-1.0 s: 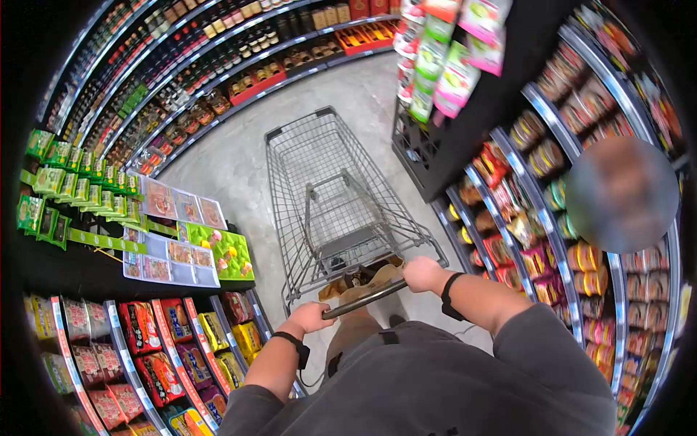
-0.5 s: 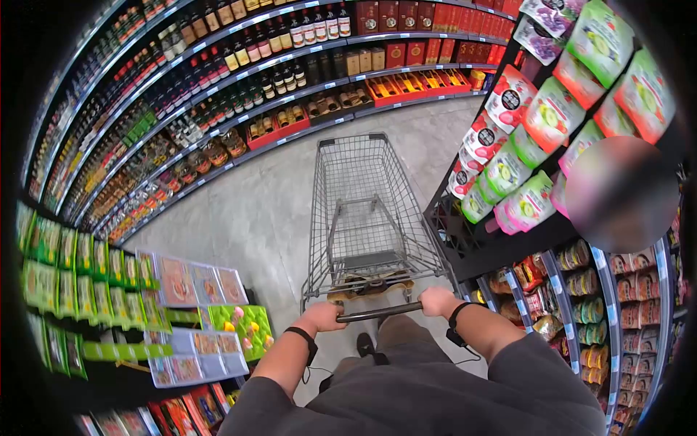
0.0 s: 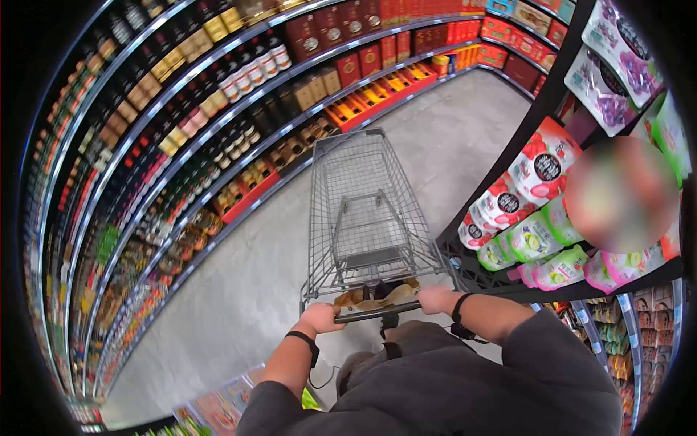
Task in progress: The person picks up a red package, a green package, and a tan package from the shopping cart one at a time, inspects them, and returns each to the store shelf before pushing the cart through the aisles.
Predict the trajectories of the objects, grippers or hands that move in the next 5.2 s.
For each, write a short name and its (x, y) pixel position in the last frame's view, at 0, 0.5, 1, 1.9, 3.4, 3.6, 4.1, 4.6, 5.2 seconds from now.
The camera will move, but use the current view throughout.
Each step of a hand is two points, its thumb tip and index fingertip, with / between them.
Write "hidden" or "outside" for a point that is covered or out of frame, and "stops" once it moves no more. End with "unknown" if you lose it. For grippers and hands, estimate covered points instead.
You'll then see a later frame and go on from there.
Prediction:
gray wire shopping cart: (366, 223) (375, 147) (407, 98) (460, 61) (557, 86) (569, 93) (595, 119) (611, 143) (629, 166)
left hand: (345, 325)/(335, 317) (330, 219)/(325, 214) (354, 133)/(354, 130) (414, 68)/(414, 70) (523, 66)/(523, 68) (537, 72)/(539, 76) (566, 93)/(566, 96) (585, 113)/(583, 115) (608, 139)/(606, 142)
right hand: (429, 307)/(424, 306) (409, 227)/(406, 228) (416, 161)/(413, 163) (454, 92)/(452, 95) (535, 91)/(534, 93) (547, 95)/(546, 98) (575, 110)/(574, 111) (593, 133)/(592, 134) (617, 162)/(615, 163)

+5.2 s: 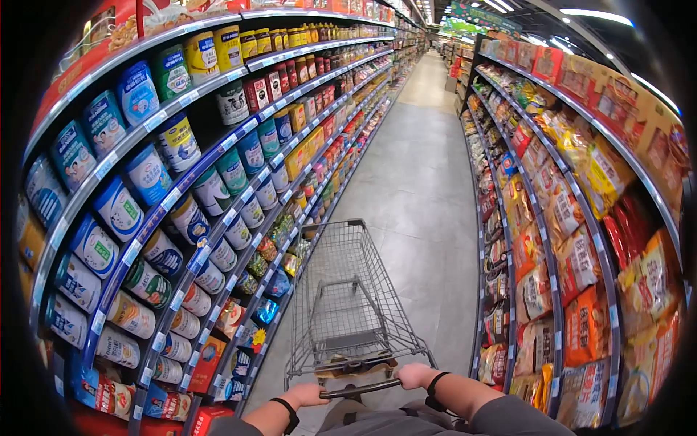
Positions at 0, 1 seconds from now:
gray wire shopping cart: (348, 305) (373, 230)
left hand: (329, 402)/(324, 395) (405, 309)/(393, 320)
right hand: (407, 383)/(401, 381) (444, 267)/(438, 270)

